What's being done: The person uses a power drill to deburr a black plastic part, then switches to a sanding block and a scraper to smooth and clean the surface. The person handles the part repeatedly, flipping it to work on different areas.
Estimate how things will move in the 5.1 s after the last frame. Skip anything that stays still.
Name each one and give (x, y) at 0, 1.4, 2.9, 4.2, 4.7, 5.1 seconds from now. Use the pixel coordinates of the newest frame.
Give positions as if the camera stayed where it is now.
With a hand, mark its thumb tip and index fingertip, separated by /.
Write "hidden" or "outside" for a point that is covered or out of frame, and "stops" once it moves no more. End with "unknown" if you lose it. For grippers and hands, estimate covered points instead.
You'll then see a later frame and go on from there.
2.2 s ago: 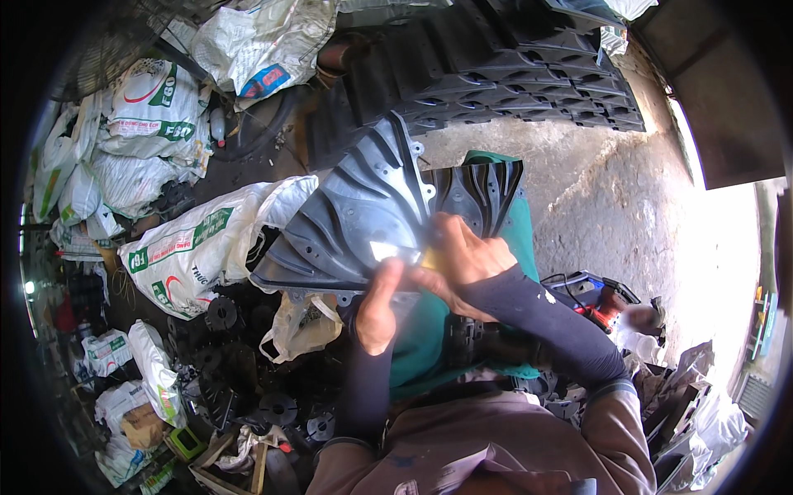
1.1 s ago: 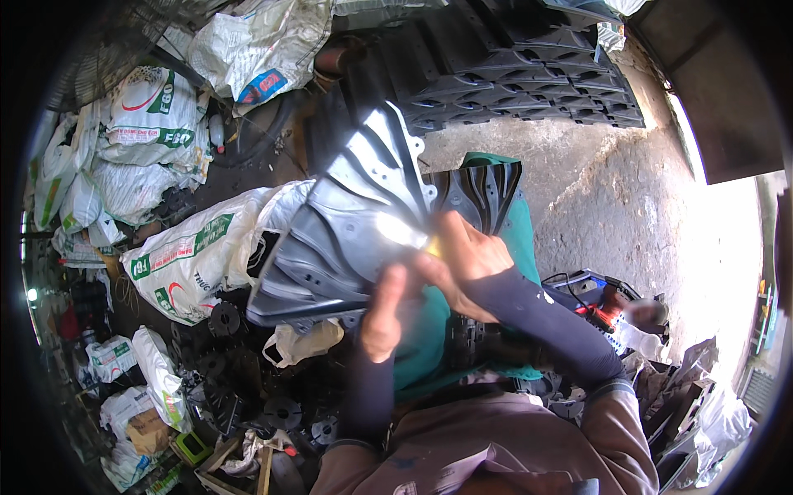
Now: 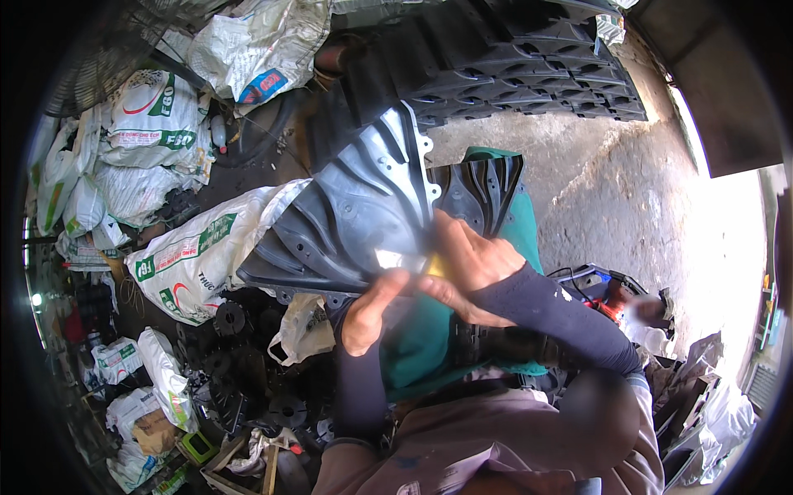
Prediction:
black ribbed plastic half shell: (353, 217) (352, 214) (400, 228) (411, 235) (569, 195) (476, 217)
yellow-handled scraper knife: (426, 264) (427, 258) (547, 211) (604, 338) hidden hidden
left hand: (389, 272)/(411, 252) (375, 273)/(388, 243) (397, 280)/(403, 246) (349, 257)/(369, 233) (554, 282)/(549, 219) (420, 231)/(376, 212)
right hand: (424, 284)/(439, 216) (429, 284)/(451, 247) (506, 246)/(528, 239) (597, 332)/(607, 326) (552, 269)/(561, 202) (519, 186)/(502, 190)

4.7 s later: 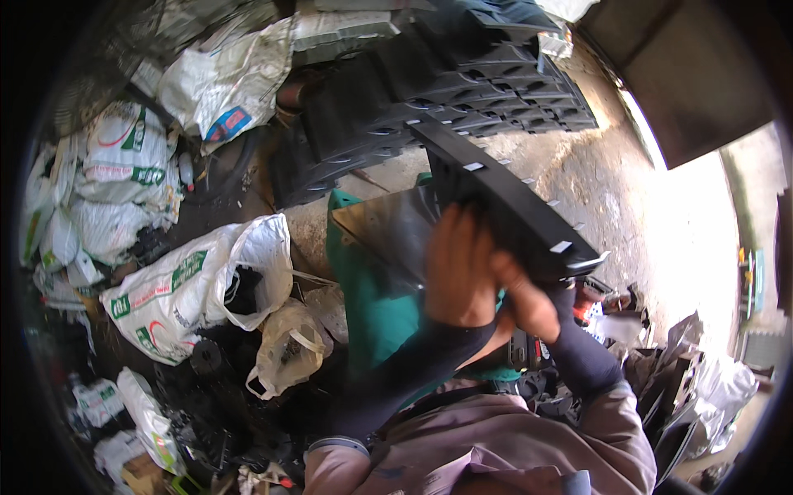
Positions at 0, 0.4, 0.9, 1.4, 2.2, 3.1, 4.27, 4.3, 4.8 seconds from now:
black ribbed plastic half shell: (508, 204) (429, 237) (415, 234) (409, 241) (418, 242) (410, 241) hidden hidden hidden
black ribbed plastic half shell: (390, 233) (390, 233) hidden hidden hidden (448, 261) (418, 261) (417, 262) (378, 260)
black cordless drill: (518, 353) (518, 353) (518, 353) (518, 353) (518, 353) (518, 353) (518, 353) (518, 353) (463, 347)
left hand: (506, 286)/(493, 228) (379, 255)/(338, 241) (385, 241)/(353, 234) (388, 244)/(349, 234) (397, 253)/(360, 219) (400, 310)/(376, 274) (404, 295)/(401, 268) (405, 294)/(401, 267) (369, 286)/(375, 270)
right hand: (498, 271)/(501, 212) (466, 204)/(452, 210) (456, 204)/(471, 212) (428, 199)/(436, 178) (475, 180)/(488, 165) (500, 185)/(452, 187) (448, 273)/(445, 250) (448, 272)/(444, 249) (463, 351)/(473, 328)

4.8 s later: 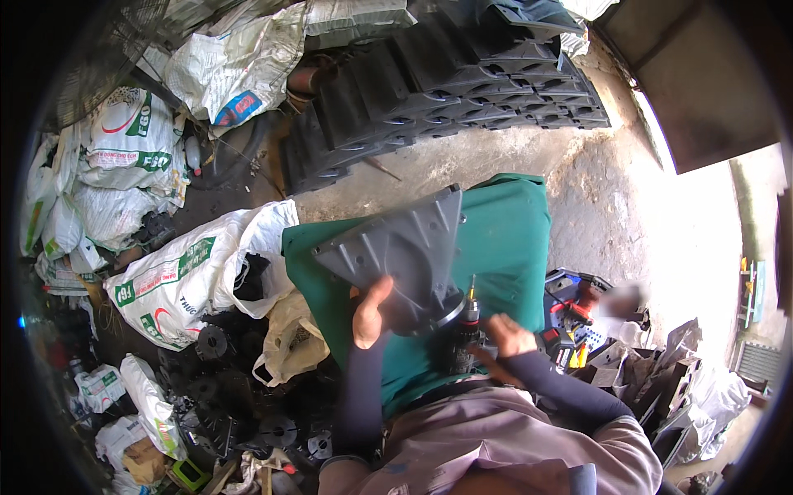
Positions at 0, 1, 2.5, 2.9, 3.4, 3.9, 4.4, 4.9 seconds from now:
black ribbed plastic half shell: (399, 257) (414, 260) (434, 228) stops
yellow-handled scraper knife: (576, 356) (576, 356) (576, 356) (576, 356) (576, 356) (576, 356) (574, 342) (579, 336)
black cordless drill: (477, 344) (539, 342) (477, 341) (473, 350) (473, 355) (473, 361) (493, 357) (493, 357)
left hand: (386, 280)/(391, 264) (385, 272)/(390, 257) (359, 277)/(351, 277) (297, 332)/(295, 333) (295, 319)/(293, 321) (292, 326)/(292, 327) (280, 329)/(283, 329) (274, 333)/(278, 330)
right hand: (474, 346)/(485, 324) (552, 402)/(545, 334) (492, 359)/(485, 327) (506, 350)/(501, 330) (540, 357)/(539, 350) (528, 352)/(526, 348) (572, 348)/(575, 349) (549, 360)/(546, 366)

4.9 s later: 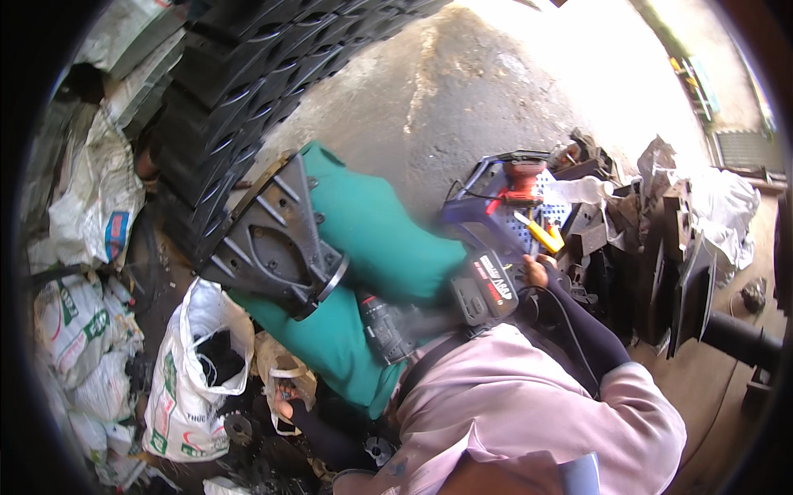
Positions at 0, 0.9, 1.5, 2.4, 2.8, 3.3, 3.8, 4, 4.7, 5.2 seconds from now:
long-nose pliers: hidden (401, 351) (375, 323) stops
handful of small metal screws: (285, 391) (266, 328) (266, 305) (267, 269) (268, 267) (268, 268) (274, 268) (287, 271) hidden hidden
left hand: (274, 386)/(275, 381) (255, 337)/(264, 327) (297, 257)/(316, 271) (252, 260)/(256, 236) (254, 259)/(257, 237) (255, 257)/(256, 235) (292, 256)/(285, 243) (312, 257)/(302, 237) (306, 264)/(308, 244) (284, 253)/(298, 241)
right hand: (525, 255)/(526, 262) (423, 305)/(420, 299) (327, 259)/(319, 249) (320, 171)/(323, 166) (326, 173)/(330, 171) (326, 169)/(334, 164) (303, 251)/(301, 248) (310, 252)/(310, 257) (314, 262)/(312, 261) (325, 236)/(318, 227)

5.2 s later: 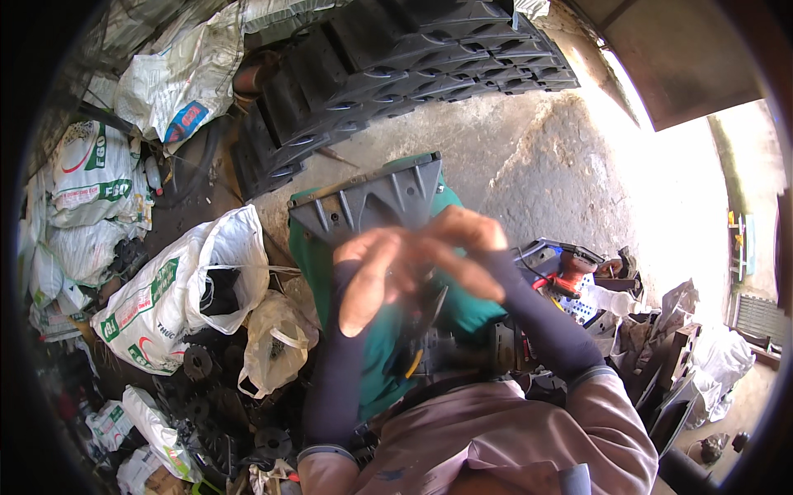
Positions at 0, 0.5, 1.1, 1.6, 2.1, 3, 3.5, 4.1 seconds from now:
long-nose pliers: (425, 334) (425, 334) (425, 334) (426, 332) (514, 290) (467, 241) (477, 257) (485, 222)
left hand: (387, 237)/(399, 233) (353, 232)/(364, 216) (358, 223)/(362, 212) (358, 222)/(361, 213) (355, 225)/(360, 216) (354, 220)/(359, 213) (352, 219)/(357, 218) (356, 219)/(362, 224)
right hand: (432, 243)/(429, 231) (444, 221)/(444, 219) (436, 222)/(445, 219) (424, 329)/(429, 334) (507, 276)/(492, 286) (464, 251)/(470, 243) (461, 252)/(470, 242) (469, 228)/(477, 215)

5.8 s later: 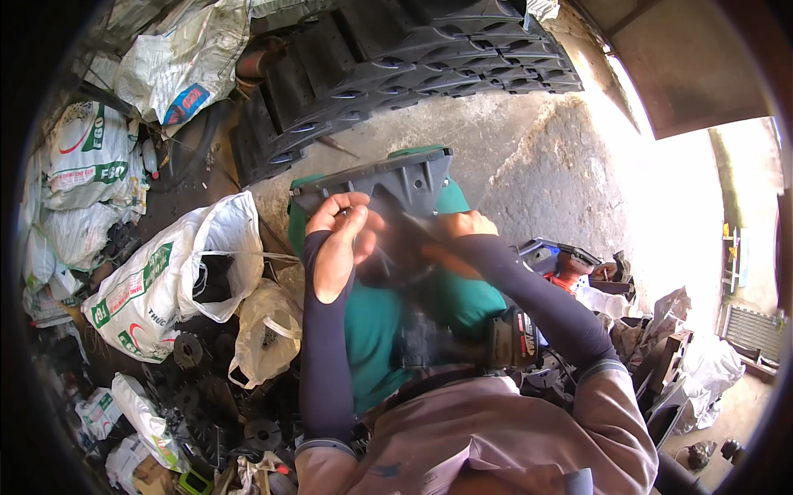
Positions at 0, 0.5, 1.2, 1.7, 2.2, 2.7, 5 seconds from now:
long-nose pliers: (436, 231) (457, 248) (464, 255) (422, 225) (412, 201) (408, 207) (461, 233)
left hand: (361, 207)/(364, 199) (359, 199)/(362, 193) (361, 201)/(361, 197) (380, 209)/(392, 213) (342, 222)/(351, 211) (339, 225)/(345, 216) (339, 226)/(346, 219)
right hand: (430, 249)/(440, 239) (466, 250)/(469, 243) (459, 243)/(468, 239) (411, 243)/(412, 222) (410, 214)/(422, 202) (420, 212)/(411, 200) (442, 243)/(442, 230)

